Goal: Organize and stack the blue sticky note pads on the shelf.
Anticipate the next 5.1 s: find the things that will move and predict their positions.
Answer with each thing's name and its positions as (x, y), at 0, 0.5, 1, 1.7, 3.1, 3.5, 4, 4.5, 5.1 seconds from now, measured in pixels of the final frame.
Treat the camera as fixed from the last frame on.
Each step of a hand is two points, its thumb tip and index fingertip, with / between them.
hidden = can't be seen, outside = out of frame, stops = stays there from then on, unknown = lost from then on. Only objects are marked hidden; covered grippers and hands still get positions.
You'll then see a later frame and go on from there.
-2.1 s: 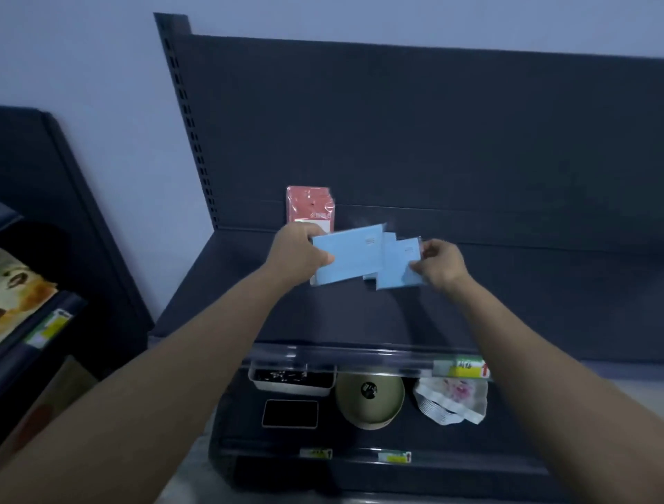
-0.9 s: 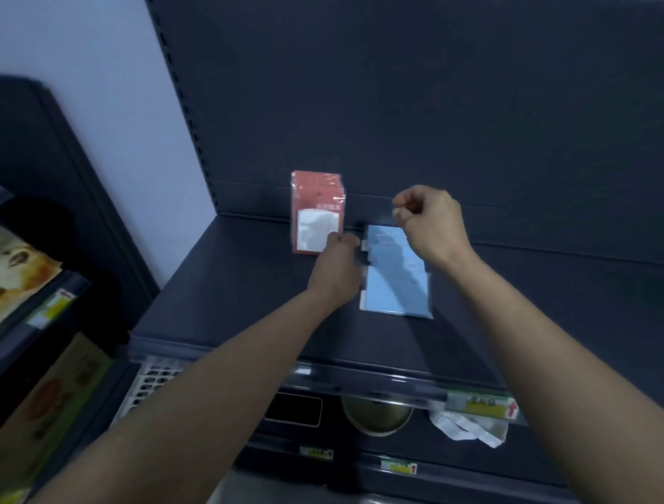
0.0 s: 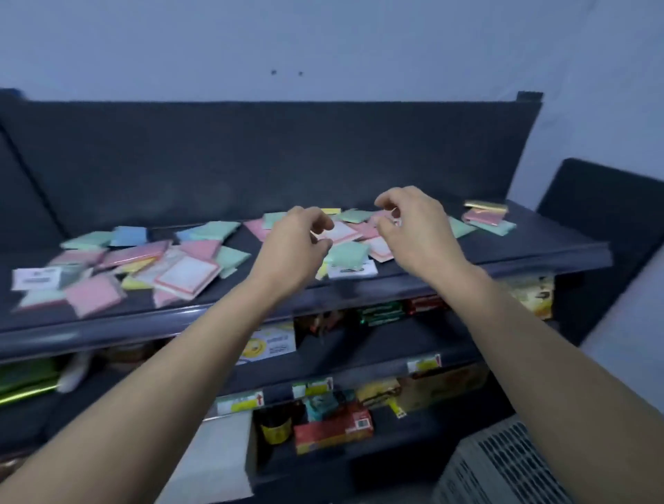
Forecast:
small blue sticky note pad: (129, 236) (129, 236) (129, 236) (136, 233) (150, 204) (159, 191) (248, 189) (599, 285) hidden
large blue sticky note pad: (187, 235) (187, 235) (187, 235) (185, 236) (197, 226) (200, 198) (295, 199) outside hidden
green sticky note pad: (215, 231) (215, 231) (215, 231) (215, 231) (220, 221) (221, 212) hidden hidden hidden
left hand: (327, 239)/(331, 227) (143, 233)/(146, 226) (102, 223)/(99, 219) (140, 234)/(117, 232) (142, 214)/(133, 203) (148, 201)/(141, 191) (240, 200)/(235, 185) (576, 287)/(584, 268) unknown
right hand: (378, 213)/(376, 199) (218, 199)/(217, 191) (183, 201)/(180, 194) (185, 238)/(187, 222) (194, 212)/(194, 212) (201, 194)/(198, 188) (317, 175)/(319, 176) outside unknown

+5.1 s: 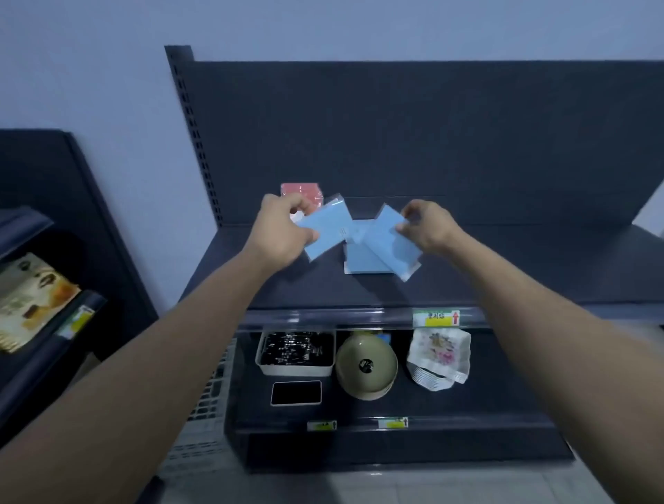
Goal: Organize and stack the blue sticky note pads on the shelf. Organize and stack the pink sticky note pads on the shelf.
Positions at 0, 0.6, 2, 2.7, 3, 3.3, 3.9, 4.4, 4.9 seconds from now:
small blue sticky note pad: (326, 228) (335, 242) hidden hidden hidden hidden hidden hidden hidden
large blue sticky note pad: (392, 242) (374, 256) hidden hidden hidden hidden hidden hidden hidden
left hand: (314, 231)/(315, 216) (326, 242)/(328, 227) (162, 222)/(156, 210) unknown
right hand: (396, 223)/(401, 217) (379, 248)/(377, 244) (192, 181)/(185, 172) outside unknown

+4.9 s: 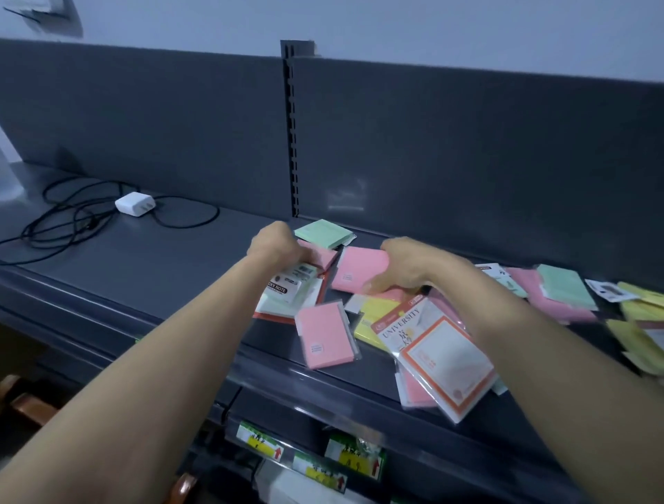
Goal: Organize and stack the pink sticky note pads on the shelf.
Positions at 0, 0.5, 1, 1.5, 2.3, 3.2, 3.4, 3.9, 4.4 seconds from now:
small pink sticky note pad: (316, 255) (326, 257) (355, 236) (544, 271) hidden hidden hidden hidden hidden
pink sticky note pad: (365, 272) (399, 243) (429, 233) (602, 264) hidden hidden hidden hidden hidden
left hand: (313, 255)/(288, 257) (338, 267)/(302, 255) (335, 242)/(330, 231) (526, 284)/(520, 260) unknown
right hand: (362, 289)/(383, 270) (430, 238)/(418, 237) (474, 229)/(450, 222) outside/(633, 258) unknown

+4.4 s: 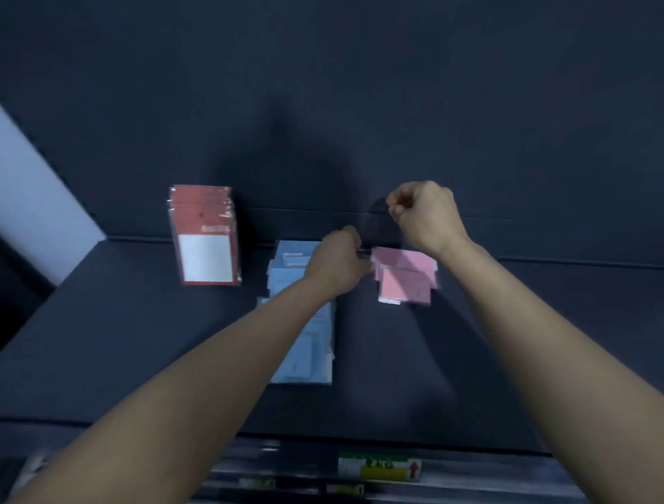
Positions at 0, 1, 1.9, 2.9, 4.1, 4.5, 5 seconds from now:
pink sticky note pad: hidden hidden outside outside outside (427, 290) (427, 290)
pink sticky note pad: outside outside hidden outside outside (326, 309) (386, 314)

